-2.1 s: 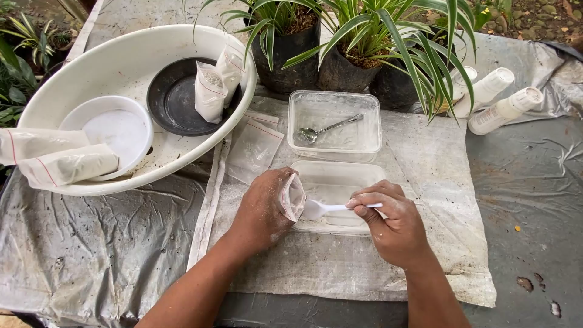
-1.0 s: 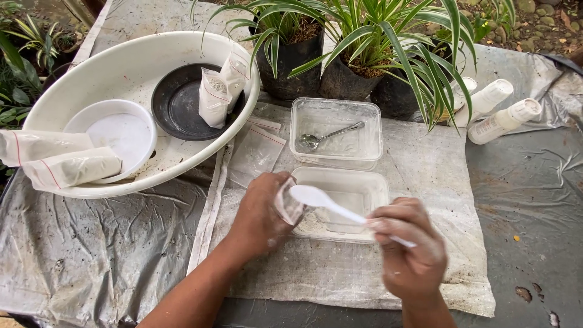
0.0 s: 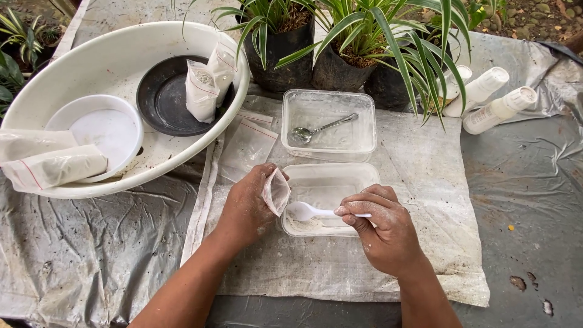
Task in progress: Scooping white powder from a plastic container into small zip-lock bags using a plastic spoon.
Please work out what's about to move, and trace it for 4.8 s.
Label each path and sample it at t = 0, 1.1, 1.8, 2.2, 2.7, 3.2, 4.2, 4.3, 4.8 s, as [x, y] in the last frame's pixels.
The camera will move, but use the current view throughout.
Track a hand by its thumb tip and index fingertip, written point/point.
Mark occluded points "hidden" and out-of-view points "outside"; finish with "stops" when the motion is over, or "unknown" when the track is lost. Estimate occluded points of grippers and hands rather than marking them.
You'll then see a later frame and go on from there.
white plastic spoon: [326, 213] [353, 204] [318, 210] [322, 213] [323, 218] [320, 215] [312, 221] stops
right hand: [343, 214]/[337, 212] [381, 223]/[373, 213] [335, 225]/[326, 225] [342, 223]/[333, 224] [338, 227]/[334, 227] [332, 224]/[330, 221] [322, 237]/[319, 238] [321, 235]/[321, 237] [319, 232]/[321, 232]

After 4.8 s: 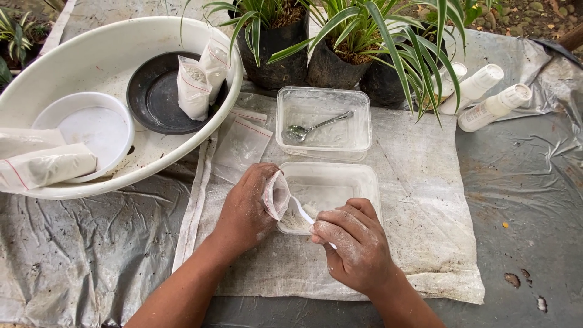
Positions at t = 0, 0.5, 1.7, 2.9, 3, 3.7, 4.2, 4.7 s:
white plastic spoon: [308, 219] [327, 210] [347, 188] [362, 177] [358, 179] [339, 203] [333, 210] [332, 207]
small open zip-lock bag: [276, 195] [276, 195] [269, 201] [265, 195] [264, 191] [269, 190] stops
clear plastic powder container: [329, 199] [329, 199] [326, 192] [342, 184] [337, 186] [330, 196] stops
left hand: [279, 191]/[280, 174] [278, 192]/[280, 174] [273, 192]/[272, 181] [282, 185]/[269, 175] [280, 186]/[267, 171] [285, 189]/[273, 173] stops
right hand: [314, 231]/[316, 231] [339, 217]/[335, 219] [376, 187]/[369, 186] [395, 177]/[384, 180] [389, 177]/[379, 180] [355, 205]/[353, 206] [359, 206]/[354, 210] [355, 201]/[352, 207]

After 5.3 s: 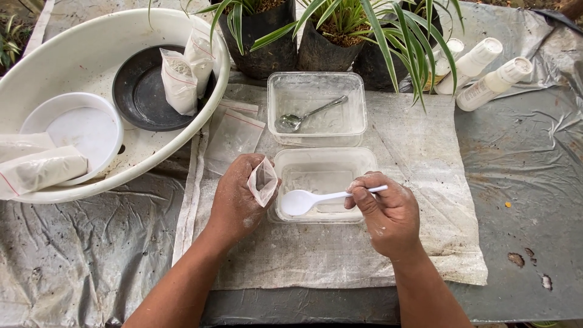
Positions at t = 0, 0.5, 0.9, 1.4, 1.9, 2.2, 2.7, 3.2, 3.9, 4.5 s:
white plastic spoon: [330, 196] [331, 197] [342, 179] [323, 190] [335, 196] [343, 198] [346, 194] [337, 193] [324, 191] [357, 187]
small open zip-lock bag: [263, 181] [263, 182] [262, 181] [263, 182] [264, 183] [264, 185] [270, 191] stops
left hand: [277, 176]/[268, 163] [277, 178]/[269, 164] [278, 179]/[271, 166] [278, 181]/[272, 168] [277, 185]/[272, 168] [274, 185]/[271, 168] [279, 185]/[275, 170] [278, 186]/[277, 172] [276, 186]/[276, 174] [288, 194]/[279, 172]
right hand: [354, 190]/[348, 197] [358, 188]/[351, 194] [361, 178]/[355, 182] [341, 195]/[335, 197] [353, 196]/[347, 202] [364, 192]/[356, 201] [368, 184]/[358, 196] [357, 183]/[348, 191] [344, 190]/[337, 192] [401, 180]/[392, 177]

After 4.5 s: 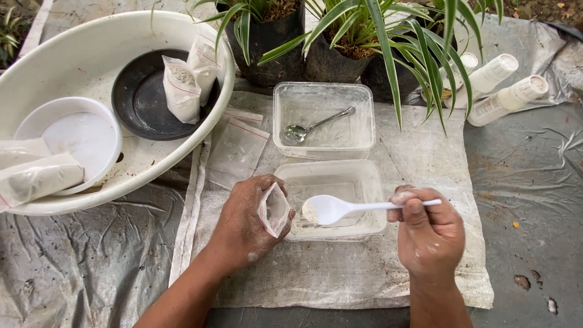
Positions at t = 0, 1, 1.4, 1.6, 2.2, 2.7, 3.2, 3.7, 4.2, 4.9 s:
white plastic spoon: [364, 207] [349, 203] [316, 217] [316, 217] [325, 224] [344, 225] [360, 226] [343, 227] [347, 221] [330, 222]
small open zip-lock bag: [274, 210] [239, 189] [259, 192] [260, 193] [265, 200] [266, 202] [266, 203] [267, 205] stops
left hand: [292, 212]/[284, 189] [265, 186]/[253, 177] [276, 192]/[262, 176] [279, 193]/[265, 181] [275, 196]/[276, 186] [274, 198]/[278, 188] [272, 198]/[278, 189] [273, 199]/[278, 192] stops
right hand: [411, 203]/[401, 199] [373, 213]/[367, 207] [332, 233]/[331, 230] [333, 233]/[327, 232] [344, 236]/[337, 234] [360, 238]/[357, 235] [375, 235]/[371, 236] [354, 233]/[356, 235] [360, 226]/[358, 226] [347, 226]/[340, 226]

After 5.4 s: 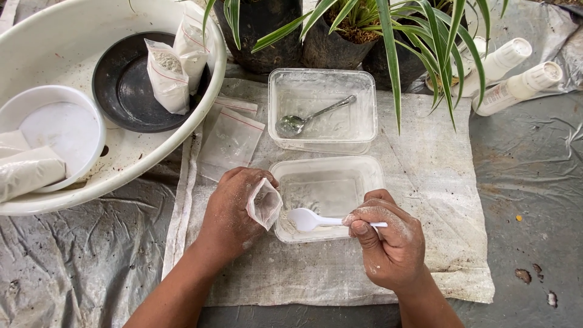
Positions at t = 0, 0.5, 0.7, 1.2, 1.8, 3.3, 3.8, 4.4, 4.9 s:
white plastic spoon: [333, 221] [328, 223] [328, 221] [349, 212] [305, 234] [319, 220] [321, 227] [327, 234] [338, 216]
left hand: [270, 196]/[274, 192] [272, 196]/[275, 191] [270, 197]/[275, 191] [270, 200]/[274, 191] [283, 217]/[278, 195] [275, 193]/[273, 184] stops
right hand: [355, 221]/[347, 223] [354, 221]/[345, 222] [357, 217]/[346, 220] [384, 207]/[372, 206] [333, 260]/[323, 254] [336, 238]/[328, 232] [341, 240]/[334, 233] [348, 239]/[340, 237] [371, 204]/[357, 210]

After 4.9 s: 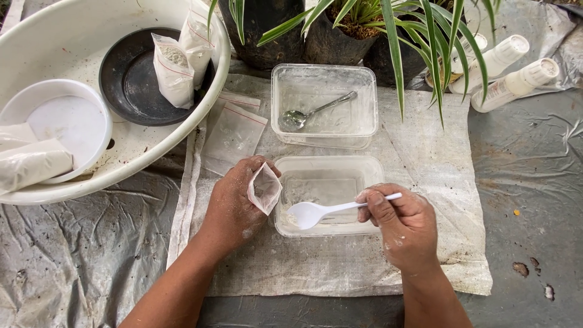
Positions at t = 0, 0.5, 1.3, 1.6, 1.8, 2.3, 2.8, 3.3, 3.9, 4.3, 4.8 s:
white plastic spoon: [339, 208] [348, 204] [360, 179] [348, 180] [345, 183] [357, 173] [331, 190] [319, 200] [316, 197] [347, 193] [342, 207]
small open zip-lock bag: [264, 189] [274, 199] [270, 193] [269, 193] [268, 195] [255, 187] [270, 193] [270, 193] [271, 193] [266, 191] [265, 195]
clear plastic powder container: [329, 196] [329, 196] [329, 196] [329, 203] [329, 201] [337, 191] [331, 196] [331, 196] [330, 190] [326, 186] [329, 182]
left hand: [276, 186]/[275, 176] [284, 209]/[286, 187] [281, 192]/[271, 173] [275, 189]/[263, 172] [274, 188]/[264, 173] [272, 181]/[256, 170] [279, 189]/[269, 175] [275, 187]/[273, 178] [277, 189]/[276, 176] [277, 191]/[270, 177] [277, 199]/[267, 184]
right hand: [371, 196]/[358, 201] [395, 210]/[381, 204] [383, 174]/[378, 176] [378, 173]/[368, 175] [378, 174]/[364, 178] [393, 167]/[380, 172] [349, 203]/[344, 199] [334, 218]/[332, 214] [331, 218]/[326, 212] [360, 212]/[354, 211] [345, 235]/[349, 234]

